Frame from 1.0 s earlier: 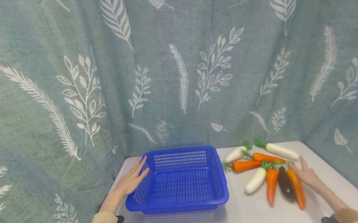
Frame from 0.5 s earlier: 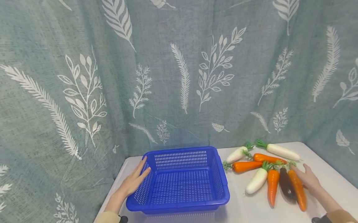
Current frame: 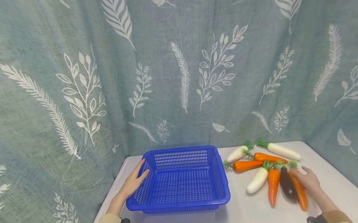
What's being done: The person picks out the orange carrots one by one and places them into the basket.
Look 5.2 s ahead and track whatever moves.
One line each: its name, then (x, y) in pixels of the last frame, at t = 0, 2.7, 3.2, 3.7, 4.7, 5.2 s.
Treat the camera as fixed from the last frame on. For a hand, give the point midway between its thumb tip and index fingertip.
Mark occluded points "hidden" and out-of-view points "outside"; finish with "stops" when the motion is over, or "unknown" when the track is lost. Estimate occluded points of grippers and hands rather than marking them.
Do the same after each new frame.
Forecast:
orange carrot: (299, 187) (303, 183) (293, 178) (283, 174) (251, 167) (237, 165)

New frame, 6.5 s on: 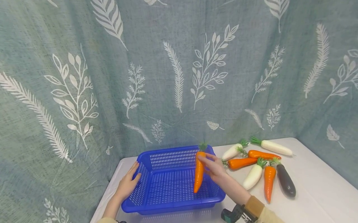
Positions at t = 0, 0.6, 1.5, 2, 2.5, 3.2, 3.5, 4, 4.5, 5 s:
orange carrot: (200, 171) (189, 178) (187, 184) (188, 184) (183, 185) (175, 185) stops
right hand: (194, 154) (186, 161) (183, 171) (184, 172) unknown

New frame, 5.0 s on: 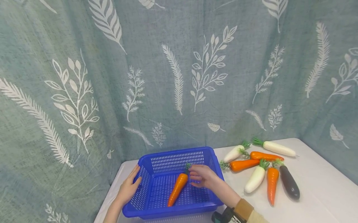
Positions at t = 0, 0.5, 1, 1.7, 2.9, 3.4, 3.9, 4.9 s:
reddish-orange carrot: (272, 184) (272, 184) (272, 184) (272, 184) (272, 184) (268, 183) (263, 183) (263, 183)
right hand: (183, 167) (187, 161) (200, 154) (226, 148) (264, 160) unknown

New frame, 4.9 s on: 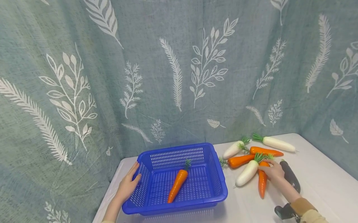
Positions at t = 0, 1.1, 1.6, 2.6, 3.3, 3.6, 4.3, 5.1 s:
reddish-orange carrot: (263, 178) (263, 178) (266, 175) (264, 165) (250, 163) (243, 163) (226, 163) (204, 167)
right hand: (254, 162) (255, 162) (257, 158) (256, 148) (243, 147) (237, 147) (221, 147) (199, 150)

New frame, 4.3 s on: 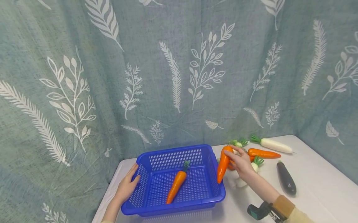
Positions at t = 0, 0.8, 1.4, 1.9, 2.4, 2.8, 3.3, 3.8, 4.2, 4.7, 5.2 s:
reddish-orange carrot: (224, 163) (203, 168) (193, 169) (189, 170) (188, 174) (187, 176) (187, 181) (188, 184) stops
right hand: (219, 148) (198, 151) (189, 152) (186, 154) (185, 158) (184, 160) (183, 164) (182, 169) (182, 171) (181, 174) (182, 174)

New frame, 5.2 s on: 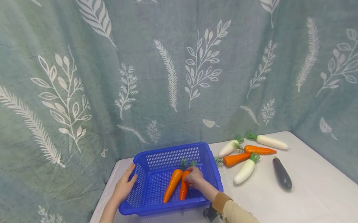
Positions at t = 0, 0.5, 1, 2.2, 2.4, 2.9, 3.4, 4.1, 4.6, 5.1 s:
right hand: (179, 173) (177, 174) (177, 175) (175, 176) (175, 178) (173, 182) (179, 170) (219, 152) (226, 152) unknown

